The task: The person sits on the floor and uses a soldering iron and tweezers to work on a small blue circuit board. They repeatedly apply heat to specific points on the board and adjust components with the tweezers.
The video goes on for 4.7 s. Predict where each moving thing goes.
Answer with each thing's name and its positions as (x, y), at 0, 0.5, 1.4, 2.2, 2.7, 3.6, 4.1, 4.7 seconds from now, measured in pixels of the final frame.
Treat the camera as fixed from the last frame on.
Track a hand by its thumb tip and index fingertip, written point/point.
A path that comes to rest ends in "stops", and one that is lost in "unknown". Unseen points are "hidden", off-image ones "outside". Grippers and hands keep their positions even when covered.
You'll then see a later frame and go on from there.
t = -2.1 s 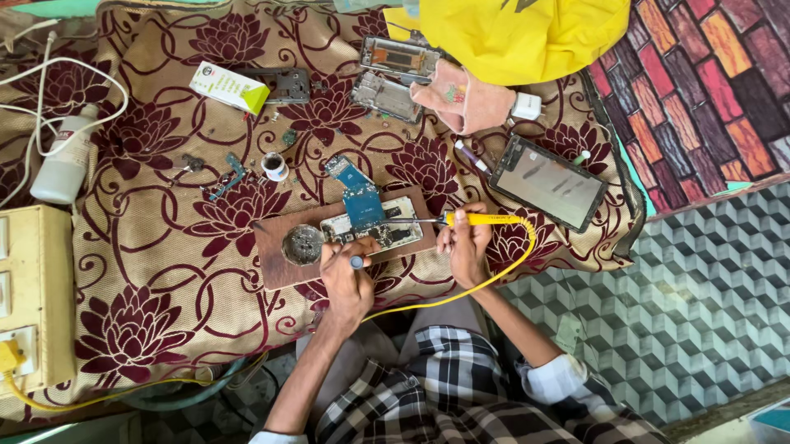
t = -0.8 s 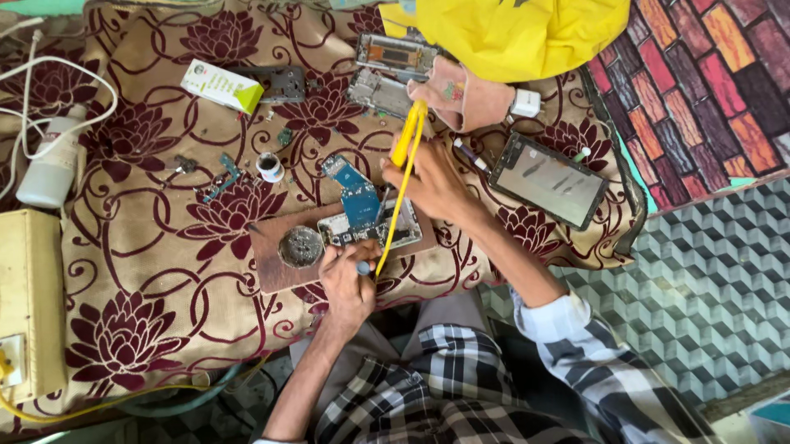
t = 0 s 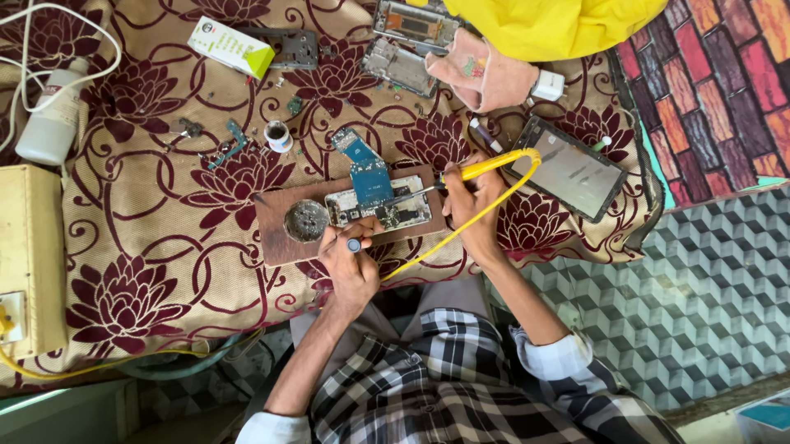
yellow soldering iron: (463, 174) (466, 184) (450, 159) (481, 187) (469, 197) (470, 192) (471, 204) (470, 209)
small screwdriver with blue-grey cap: (357, 243) (348, 241) (351, 242) (354, 242) (335, 244) (352, 238) (348, 231) (342, 230)
left hand: (356, 244)/(366, 233) (354, 244)/(361, 231) (356, 243)/(363, 235) (356, 244)/(363, 238) (346, 237)/(352, 235) (354, 233)/(361, 220) (353, 235)/(332, 208) (349, 234)/(317, 208)
right hand: (449, 168)/(455, 182) (453, 176)/(456, 191) (434, 158)/(451, 177) (498, 173)/(487, 185) (481, 202)/(472, 188) (484, 197)/(471, 185) (480, 198)/(474, 198) (477, 203)/(475, 202)

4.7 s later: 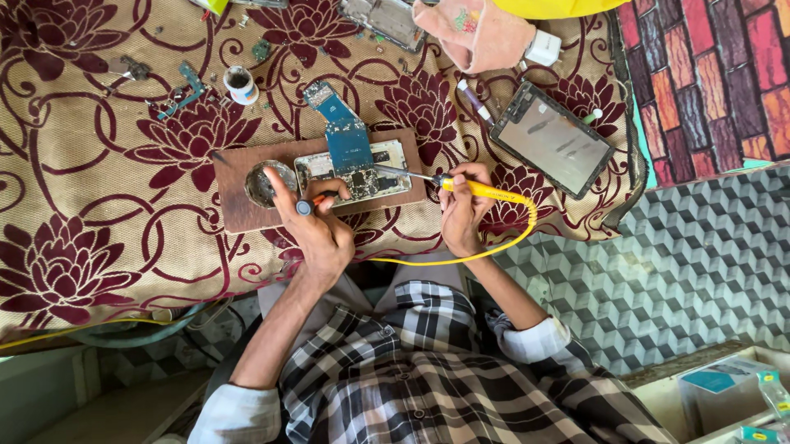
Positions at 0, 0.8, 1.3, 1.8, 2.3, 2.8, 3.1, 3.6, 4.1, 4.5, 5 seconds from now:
small screwdriver with blue-grey cap: (311, 203) (324, 212) (325, 215) (328, 215) stops
left hand: (319, 207)/(282, 177) (333, 220)/(295, 169) (332, 217)/(296, 168) (337, 225)/(303, 168) (337, 224)/(304, 169) (339, 223)/(309, 171) (338, 221)/(309, 170) (338, 223)/(313, 172) (339, 222)/(314, 170) (339, 221)/(316, 170) (339, 220)/(321, 166)
right hand: (460, 178)/(458, 177) (462, 173)/(455, 176) (464, 171)/(455, 178) (464, 169)/(453, 176) (465, 168)/(453, 175) stops

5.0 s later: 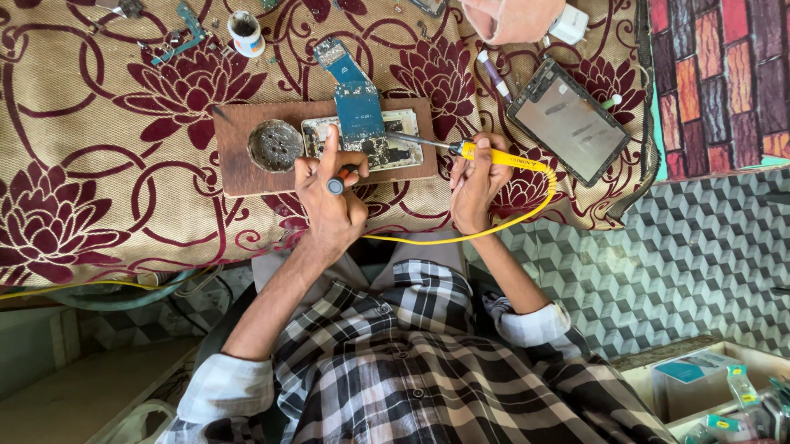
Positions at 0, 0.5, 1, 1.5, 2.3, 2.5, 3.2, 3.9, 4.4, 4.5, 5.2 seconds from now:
yellow soldering iron: (469, 150) (468, 155) (469, 150) (469, 152) (467, 154) (469, 147) (461, 117) (473, 138) (469, 140) (470, 139) (472, 109)
small screwdriver with blue-grey cap: (341, 183) (338, 185) (336, 180) (333, 178) (331, 175) (335, 176) (327, 171) (337, 177) stops
right hand: (485, 141)/(473, 144) (485, 144)/(472, 150) (487, 142)/(474, 149) (485, 144)/(473, 151) (481, 144)/(468, 150) (482, 136)/(470, 142) (465, 101)/(471, 118) (488, 127)/(486, 128) (480, 129)/(472, 139) (481, 126)/(472, 143) (475, 89)/(482, 118)

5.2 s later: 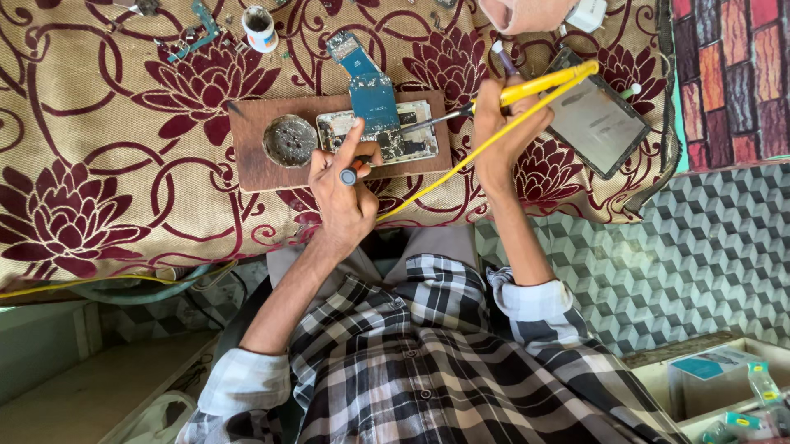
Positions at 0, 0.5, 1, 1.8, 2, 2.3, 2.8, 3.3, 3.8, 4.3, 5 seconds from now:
yellow soldering iron: (488, 104) (467, 78) (468, 107) (487, 120) (507, 118) (495, 139) (489, 145) stops
left hand: (357, 188)/(358, 121) (355, 185)/(360, 123) (355, 184)/(371, 134) (352, 188)/(368, 149) (351, 187)/(367, 142) (348, 174)/(363, 138) (354, 180)/(366, 142) (351, 178)/(372, 144) stops
right hand: (491, 83)/(497, 113) (455, 56)/(473, 90) (458, 83)/(463, 110) (496, 96)/(493, 123) (530, 102)/(514, 120) (518, 127)/(500, 138) (504, 133)/(493, 143) (502, 136)/(489, 148) stops

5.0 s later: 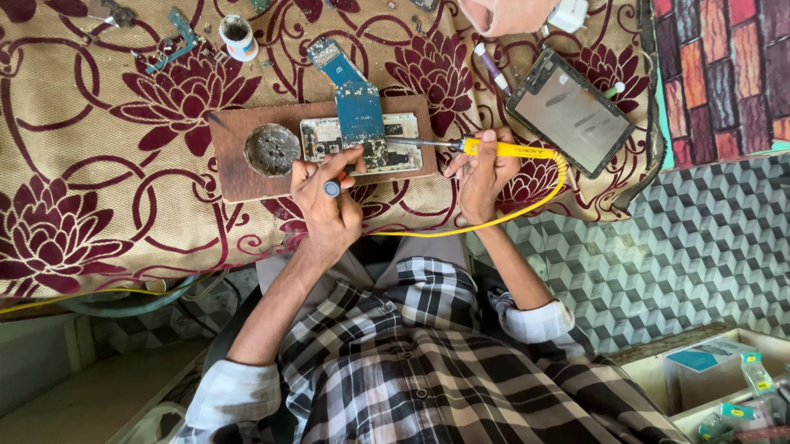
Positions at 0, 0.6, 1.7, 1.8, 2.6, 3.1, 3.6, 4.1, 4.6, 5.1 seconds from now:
yellow soldering iron: (473, 147) (468, 144) (470, 139) (470, 139) (473, 141) (469, 140) (470, 145) (468, 142) (476, 133) (460, 132)
right hand: (489, 134)/(476, 147) (485, 131)/(472, 144) (486, 128)/(471, 141) (486, 129)/(471, 141) (491, 129)/(479, 144) (484, 128)/(472, 140) (486, 129)/(475, 146) (484, 128)/(473, 144) (491, 131)/(475, 129) (474, 129)/(461, 124)

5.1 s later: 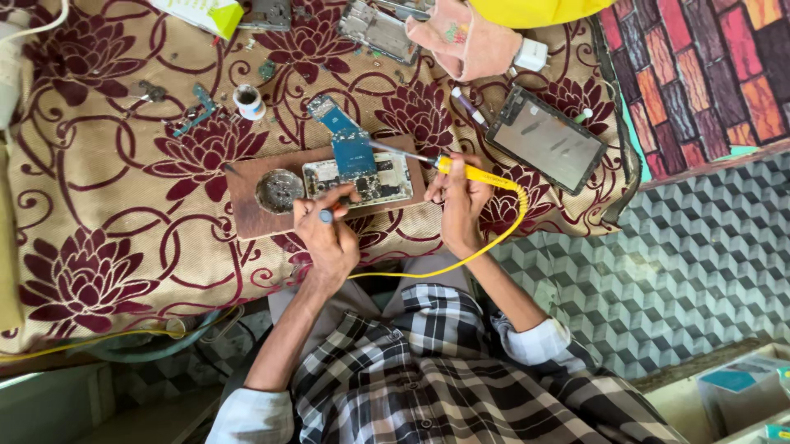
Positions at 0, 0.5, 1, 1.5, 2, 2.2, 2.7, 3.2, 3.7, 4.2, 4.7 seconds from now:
yellow soldering iron: (446, 165) (330, 149) (329, 155) (327, 149) (342, 140) (426, 123) (460, 173) (458, 175) (444, 148) (428, 121) (445, 142)
right hand: (457, 162)/(446, 159) (325, 153)/(320, 144) (314, 166)/(316, 157) (311, 157)/(315, 153) (340, 140)/(335, 132) (429, 129)/(427, 113) (474, 159)/(462, 167) (467, 163)/(457, 175) (445, 130)/(445, 150) (424, 105)/(432, 128) (444, 126)/(453, 152)

